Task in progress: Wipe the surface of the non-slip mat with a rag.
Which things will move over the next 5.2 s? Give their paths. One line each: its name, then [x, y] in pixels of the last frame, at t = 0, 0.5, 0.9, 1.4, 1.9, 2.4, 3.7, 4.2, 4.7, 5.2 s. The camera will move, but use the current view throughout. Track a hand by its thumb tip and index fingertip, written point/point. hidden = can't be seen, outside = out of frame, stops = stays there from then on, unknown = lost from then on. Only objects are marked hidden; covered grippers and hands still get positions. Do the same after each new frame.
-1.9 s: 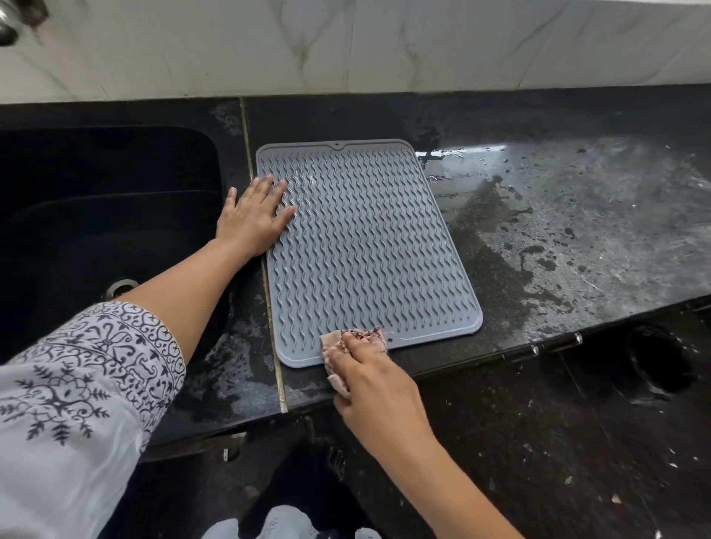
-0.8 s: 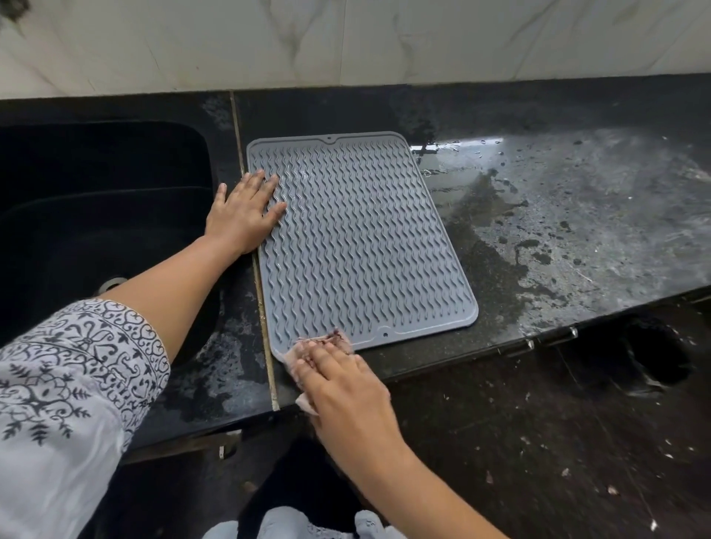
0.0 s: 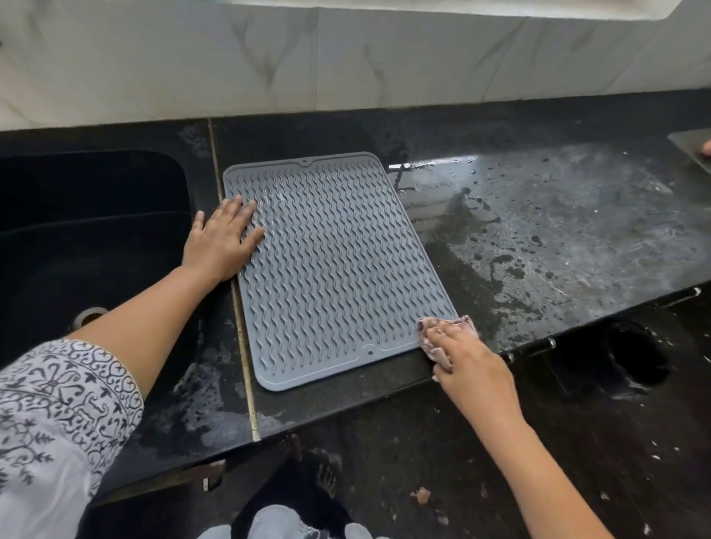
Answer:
pink checkered rag: [446, 336] [349, 209] [257, 171] [254, 210] [246, 180] [233, 160] [254, 237] [251, 193] [278, 307] [266, 233]
left hand: [260, 226]/[249, 199] [235, 209]/[232, 175] [227, 190]/[227, 164] [225, 188]/[228, 164] [220, 187]/[225, 162] [220, 188]/[226, 162] [229, 190]/[229, 163] [233, 193]/[228, 164] [233, 194]/[228, 164] [239, 246]/[234, 208]
right hand: [432, 357]/[428, 317] [339, 216]/[338, 196] [234, 187]/[247, 166] [246, 216]/[251, 221] [224, 194]/[239, 173] [223, 174]/[230, 158] [237, 270]/[243, 233] [233, 210]/[245, 182] [257, 372]/[263, 319] [249, 263]/[255, 222]

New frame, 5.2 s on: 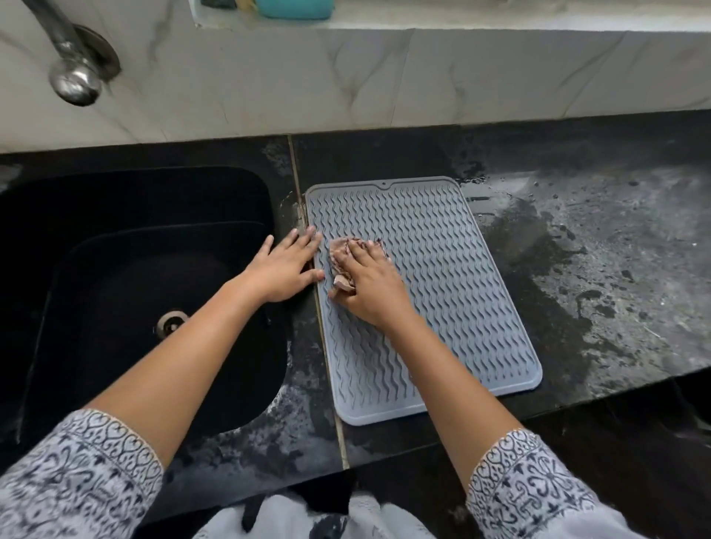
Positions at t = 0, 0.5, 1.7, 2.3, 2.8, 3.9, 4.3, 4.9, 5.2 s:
pink checkered rag: [350, 258] [376, 373] [382, 326] [382, 300] [400, 392] [392, 421] [415, 370] [416, 356] [405, 360]
right hand: [333, 287]/[338, 246] [370, 420]/[361, 388] [367, 356]/[370, 317] [368, 320]/[367, 283] [404, 401]/[385, 378] [374, 498]/[376, 441] [399, 395]/[398, 348] [413, 378]/[407, 354] [397, 379]/[393, 353]

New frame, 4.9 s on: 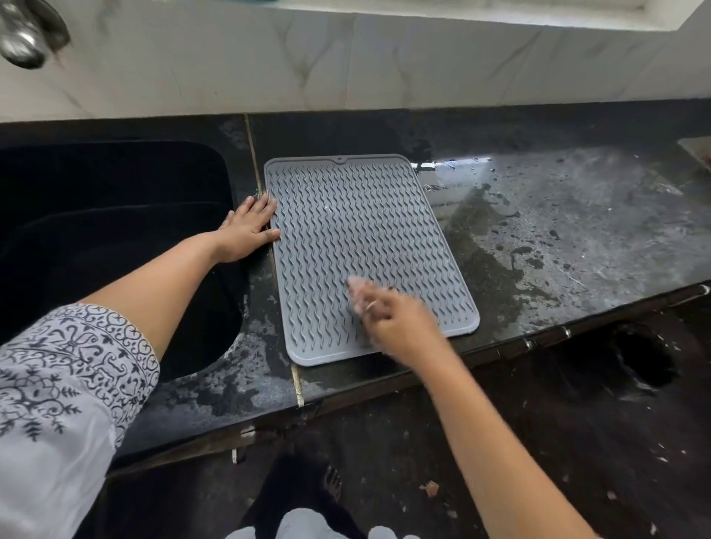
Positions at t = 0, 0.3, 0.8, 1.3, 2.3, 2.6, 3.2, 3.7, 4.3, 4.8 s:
pink checkered rag: [363, 297] [351, 289] [300, 157] [262, 111] [256, 169] [246, 103] [268, 217] [287, 237] [290, 251] [322, 362]
left hand: [277, 232]/[273, 199] [279, 231]/[272, 197] [279, 233]/[263, 192] [262, 171]/[273, 152] [261, 174]/[275, 156] [265, 176]/[274, 156] [271, 176]/[273, 148] [268, 230]/[275, 203] [276, 232]/[276, 205] [278, 233]/[275, 204]
right hand: [360, 314]/[355, 297] [346, 318]/[344, 299] [322, 217]/[316, 212] [270, 176]/[273, 170] [285, 260]/[276, 238] [281, 191]/[280, 167] [310, 295]/[294, 277] [294, 310]/[291, 270] [293, 283]/[287, 256] [339, 379]/[321, 351]

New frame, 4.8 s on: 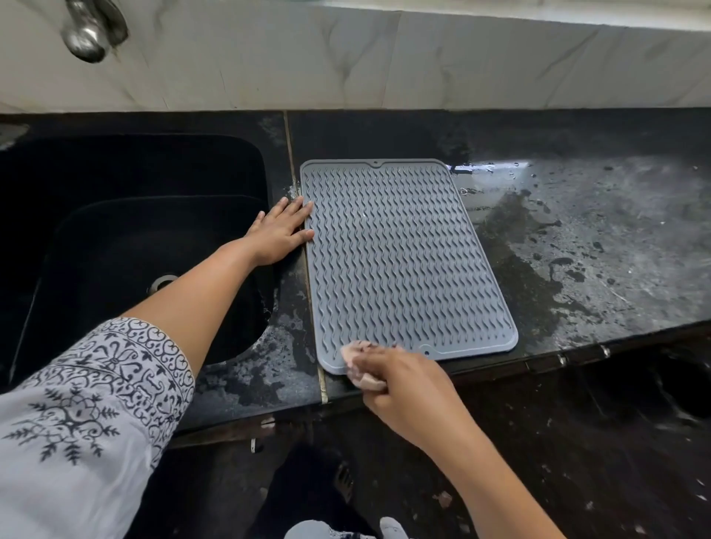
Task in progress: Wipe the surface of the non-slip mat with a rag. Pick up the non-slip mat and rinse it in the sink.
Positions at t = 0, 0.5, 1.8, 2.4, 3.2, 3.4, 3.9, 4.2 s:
gray wavy-ridged non-slip mat: [396, 255] [396, 255] [396, 255] [396, 255] [396, 255] [396, 255] [390, 268] [393, 260]
pink checkered rag: [362, 363] [423, 358] [349, 92] [459, 107] [561, 129] [571, 124] stops
left hand: [311, 230]/[309, 200] [311, 231]/[309, 201] [318, 221]/[301, 162] [318, 223]/[306, 166] [320, 223]/[306, 165] [334, 203]/[304, 172] [331, 173]/[311, 149] [328, 164]/[317, 154]
right hand: [366, 381]/[349, 350] [402, 385]/[396, 346] [347, 162]/[343, 155] [449, 157]/[442, 154] [499, 189]/[500, 167] [480, 169]/[490, 147] [440, 165]/[444, 151] [440, 155]/[439, 151]

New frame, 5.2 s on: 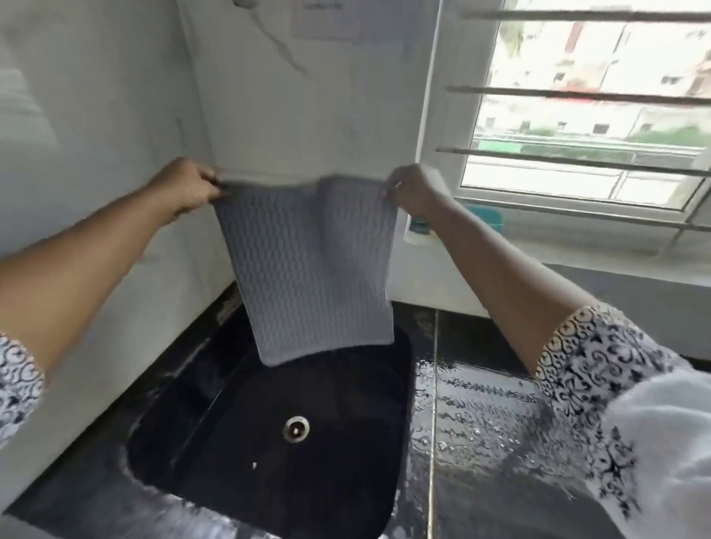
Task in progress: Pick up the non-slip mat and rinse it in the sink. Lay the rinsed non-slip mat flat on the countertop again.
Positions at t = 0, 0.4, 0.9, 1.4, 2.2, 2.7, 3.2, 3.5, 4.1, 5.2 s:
gray wavy-ridged non-slip mat: [314, 272] [296, 289] [291, 311] [325, 304] outside [571, 423] [536, 416] [541, 419] [552, 426] [550, 503]
left hand: [233, 187]/[228, 185] [217, 217]/[206, 223] [222, 231]/[218, 228] [248, 209]/[241, 196] [570, 198]/[558, 202] [492, 300]/[488, 297] [488, 380]/[464, 347] [515, 497]/[456, 435] [471, 480]/[467, 489] outside
right hand: [394, 187]/[384, 192] [377, 211]/[370, 214] [376, 237]/[366, 237] [430, 212]/[424, 211] outside [672, 333]/[669, 330] [596, 403]/[599, 386] outside/[679, 528] outside outside

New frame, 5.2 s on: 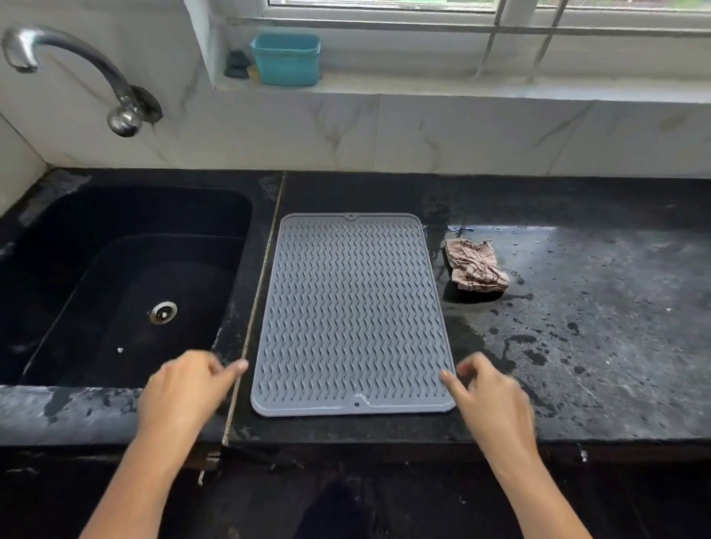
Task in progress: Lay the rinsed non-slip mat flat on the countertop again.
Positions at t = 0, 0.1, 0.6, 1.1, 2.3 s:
left hand: [245, 356]/[221, 388] [276, 292]/[262, 297] [342, 257]/[317, 222] [346, 252]/[321, 227] [336, 388]/[312, 322]
right hand: [444, 366]/[464, 369] [420, 314]/[436, 313] [365, 255]/[385, 223] [362, 252]/[382, 226] [366, 367]/[399, 333]

